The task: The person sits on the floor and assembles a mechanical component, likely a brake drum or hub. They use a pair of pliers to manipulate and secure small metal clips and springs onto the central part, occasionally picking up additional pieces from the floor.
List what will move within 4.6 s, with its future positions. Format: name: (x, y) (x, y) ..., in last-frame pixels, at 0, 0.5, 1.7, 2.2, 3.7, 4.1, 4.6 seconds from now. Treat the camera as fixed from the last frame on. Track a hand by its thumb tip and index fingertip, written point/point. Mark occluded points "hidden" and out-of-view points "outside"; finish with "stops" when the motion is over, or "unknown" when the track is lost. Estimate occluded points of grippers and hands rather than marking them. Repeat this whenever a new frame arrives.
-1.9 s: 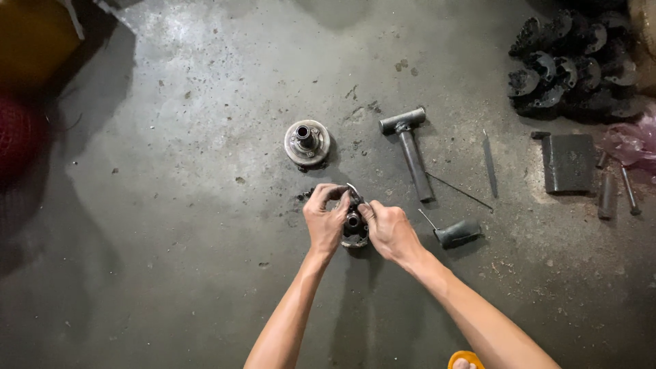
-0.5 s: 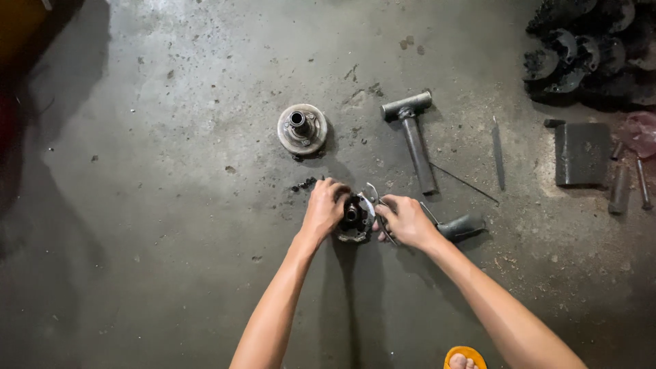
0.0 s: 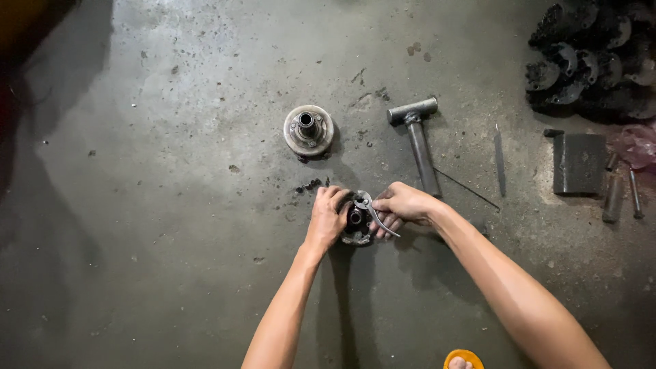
metal pliers: (376, 213) (374, 213) (375, 211) (376, 208) (405, 181) (415, 183) (400, 183)
left hand: (351, 206)/(352, 193) (350, 206)/(352, 194) (351, 202)/(354, 193) (349, 204)/(353, 193) (360, 216)/(343, 183) (359, 145)/(352, 141) (370, 151)/(370, 145)
right hand: (377, 202)/(373, 214) (371, 201)/(377, 213) (375, 199)/(377, 217) (372, 199)/(379, 212) (393, 184)/(397, 173) (403, 189)/(399, 195) (399, 191)/(396, 206)

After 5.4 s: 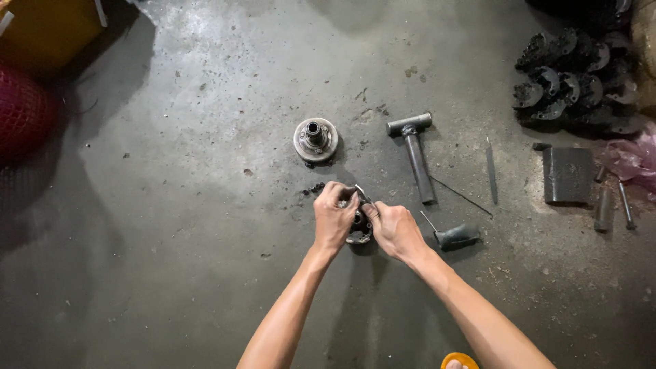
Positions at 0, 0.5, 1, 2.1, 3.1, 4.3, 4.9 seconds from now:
round metal clutch hub with shoes: (357, 220) (357, 220) (360, 223) (361, 210) stops
metal pliers: (366, 200) (367, 202) (378, 194) (392, 186) (398, 205) (387, 203) (387, 202)
left hand: (356, 192)/(354, 191) (357, 195)/(355, 196) (362, 202)/(361, 199) (340, 225)/(335, 225) (366, 191)/(368, 191) (364, 198)/(368, 190) (364, 198)/(369, 190)
right hand: (364, 207)/(377, 224) (369, 203)/(378, 232) (361, 207)/(365, 213) (382, 196)/(385, 202) (398, 196)/(398, 200) (383, 197)/(391, 209) (384, 194)/(389, 209)

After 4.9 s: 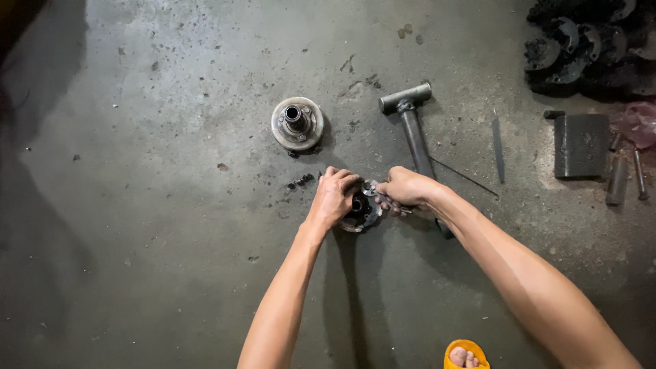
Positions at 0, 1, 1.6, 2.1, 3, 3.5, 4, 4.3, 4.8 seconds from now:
metal pliers: (382, 197) (371, 182) hidden hidden (363, 191) (358, 192) (358, 191) (361, 193) (379, 194)
left hand: (357, 191)/(362, 181) (351, 233)/(329, 190) (351, 123)/(351, 125) (352, 149)/(349, 144) (338, 185)/(335, 181) (345, 187)/(345, 185) (347, 184)/(345, 184) (349, 186)/(348, 186) (325, 172)/(326, 170)
right hand: (378, 188)/(385, 204) (373, 190)/(377, 198) (400, 184)/(401, 191) (402, 182)/(402, 189) (361, 198)/(366, 218) (358, 203)/(371, 217) (358, 202)/(367, 212) (361, 197)/(373, 214) (377, 200)/(377, 211)

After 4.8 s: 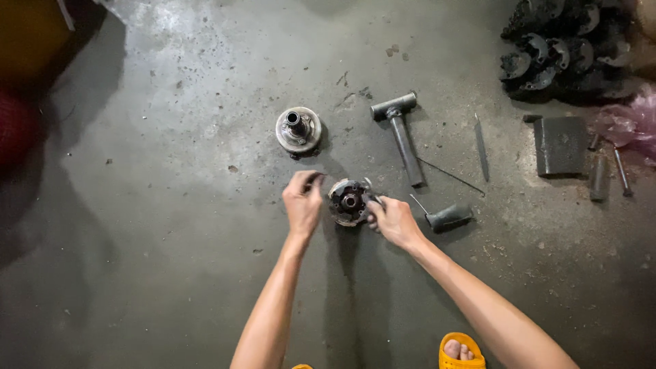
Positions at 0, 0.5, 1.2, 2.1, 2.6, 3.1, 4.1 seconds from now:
metal pliers: (373, 199) (376, 201) (398, 183) (380, 191) (378, 188) (376, 190) (391, 147)
left hand: (321, 177)/(322, 174) (332, 214)/(329, 214) (358, 171)/(354, 172) (358, 184)/(360, 174) (356, 184)/(359, 177) (353, 186)/(349, 169) (350, 233)/(324, 200)
right hand: (371, 204)/(371, 215) (370, 207)/(373, 217) (396, 189)/(394, 204) (380, 182)/(382, 195) (378, 184)/(384, 195) (376, 186)/(383, 200) (358, 196)/(369, 179)

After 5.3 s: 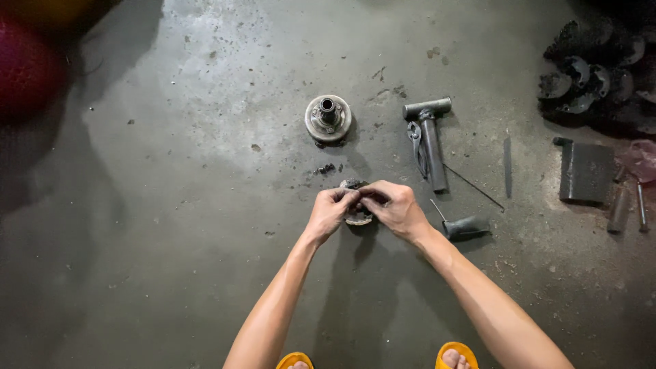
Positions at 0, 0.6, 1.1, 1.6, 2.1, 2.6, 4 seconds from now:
left hand: (359, 193)/(361, 201) (363, 229)/(342, 190) (365, 230)/(344, 190) (365, 233)/(346, 189) (355, 235)/(352, 189) (373, 222)/(344, 187) (359, 228)/(345, 187)
right hand: (363, 200)/(360, 192) (373, 196)/(376, 194) (396, 187)/(394, 174) (385, 190)/(382, 181) (383, 197)/(386, 195) (367, 190)/(379, 178) (373, 194)/(371, 187)

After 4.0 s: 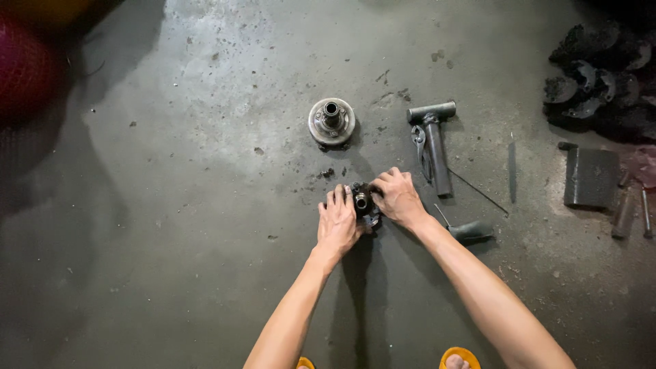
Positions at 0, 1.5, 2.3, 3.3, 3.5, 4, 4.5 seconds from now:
left hand: (360, 230)/(346, 189) (336, 221)/(332, 186) (367, 229)/(345, 186) stops
right hand: (374, 196)/(373, 189) (395, 207)/(394, 212) (347, 171)/(338, 163) (384, 178)/(383, 173) (377, 183)/(375, 181) (370, 185)/(373, 183) (393, 187)/(384, 171)

